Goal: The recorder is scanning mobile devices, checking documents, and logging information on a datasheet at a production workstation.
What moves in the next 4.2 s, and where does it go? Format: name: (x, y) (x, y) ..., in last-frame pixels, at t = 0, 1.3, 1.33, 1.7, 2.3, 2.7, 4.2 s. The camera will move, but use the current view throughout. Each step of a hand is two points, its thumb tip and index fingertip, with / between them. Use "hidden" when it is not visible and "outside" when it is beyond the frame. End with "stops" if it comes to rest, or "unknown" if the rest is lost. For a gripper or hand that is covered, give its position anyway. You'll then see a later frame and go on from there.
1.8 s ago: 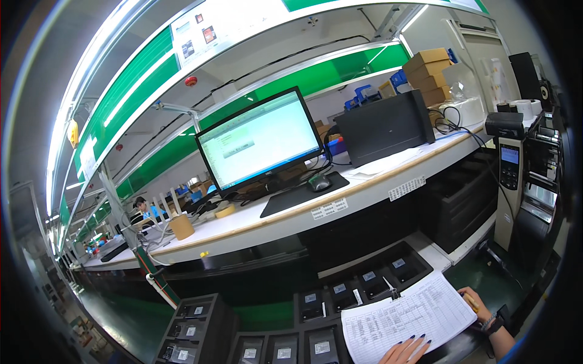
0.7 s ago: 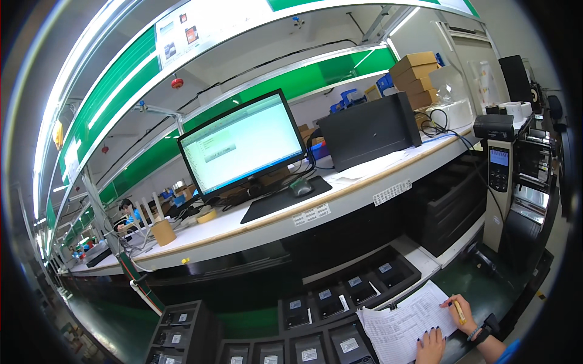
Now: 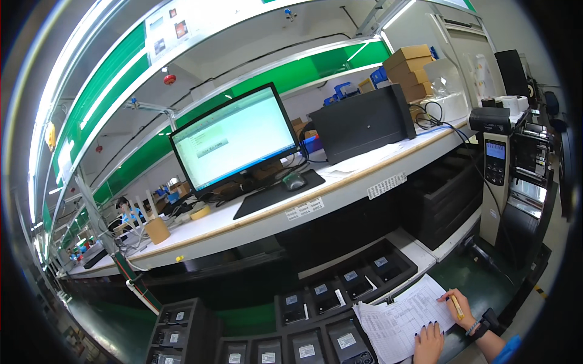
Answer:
yellow pen: (456, 306) (446, 307) (446, 307) (445, 307) (446, 306) (446, 306) (449, 295)
right hand: (450, 300)/(446, 298) (425, 313)/(429, 313) (425, 313)/(429, 313) (425, 313)/(430, 314) (426, 311)/(431, 313) (427, 311)/(432, 312) (448, 281)/(433, 296)

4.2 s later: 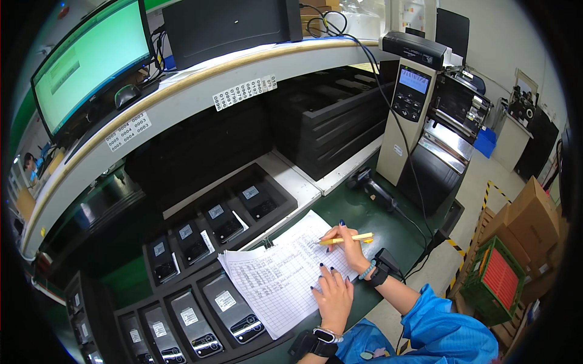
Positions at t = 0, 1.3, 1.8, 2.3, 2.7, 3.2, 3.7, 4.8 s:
yellow pen: (346, 239) (347, 234) (346, 232) (279, 296) hidden hidden hidden hidden
left hand: (345, 281)/(332, 274) (342, 283)/(331, 273) (343, 282)/(331, 272) (340, 281)/(329, 268) (339, 275)/(327, 263) (347, 269)/(333, 257) (345, 271)/(333, 260) (343, 285)/(336, 274)
right hand: (342, 223)/(325, 239) (340, 225)/(342, 209) (341, 222)/(343, 206) (265, 305)/(255, 294) (340, 279)/(325, 268) (342, 268)/(331, 258) (337, 273)/(325, 263) outside

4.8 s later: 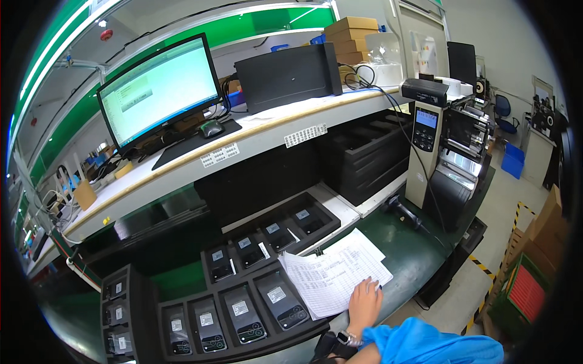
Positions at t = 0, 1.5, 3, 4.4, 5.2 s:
clipped stack of datasheets: (334, 278) (349, 272) (315, 97) (316, 105) (316, 105)
single white note sheet: (361, 242) (361, 242) (361, 242) (361, 242) (353, 269)
left hand: (379, 289)/(374, 279) (310, 284)/(306, 281) (230, 321)/(233, 311) (238, 318)/(240, 309) (141, 252)/(148, 245)
right hand: (326, 353)/(296, 347) (383, 252)/(380, 245) (358, 98)/(355, 99) (392, 168)/(391, 164) (375, 252)/(376, 246)

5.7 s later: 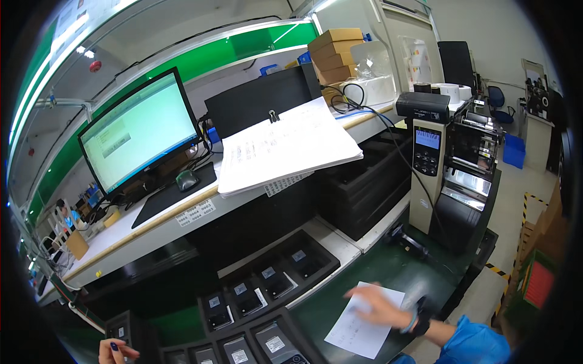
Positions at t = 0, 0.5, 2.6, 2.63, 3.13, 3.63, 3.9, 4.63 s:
single white note sheet: (363, 326) (363, 326) (363, 326) (363, 326) (363, 326) (365, 320) (361, 321) (328, 243)
dark smartphone with sticker: (304, 262) (304, 262) (304, 262) (304, 262) (304, 262) (304, 262) (297, 250) (293, 258)
right hand: (356, 315)/(349, 301) outside unknown

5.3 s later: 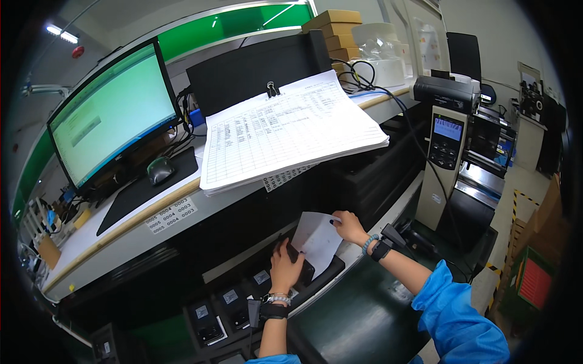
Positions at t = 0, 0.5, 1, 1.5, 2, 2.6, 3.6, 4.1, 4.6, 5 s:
black barcode scanner: (417, 238) (417, 238) (417, 238) (417, 238) (396, 273) (369, 327) (394, 311) (399, 303) stops
black foam tray of phones: (241, 355) (241, 355) outside outside (251, 363) (292, 355) outside stops
left hand: (303, 255)/(285, 239) (298, 302)/(288, 284) outside outside outside outside unknown
right hand: (335, 222)/(331, 216) (342, 236)/(341, 225) (344, 330)/(339, 316) (405, 261)/(412, 240) (398, 281)/(396, 272) (362, 332)/(369, 328) (383, 295)/(379, 269) unknown

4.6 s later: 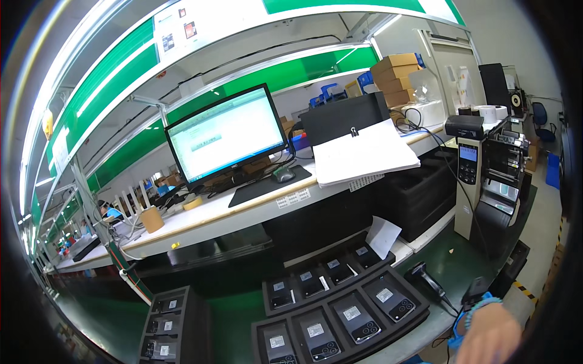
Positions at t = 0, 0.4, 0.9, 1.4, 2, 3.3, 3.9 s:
printed white label: hidden hidden hidden (481, 179) (481, 179) (391, 281) hidden
left hand: outside outside outside outside (392, 300)/(392, 294) (389, 295)/(387, 294) (367, 294)/(369, 282)

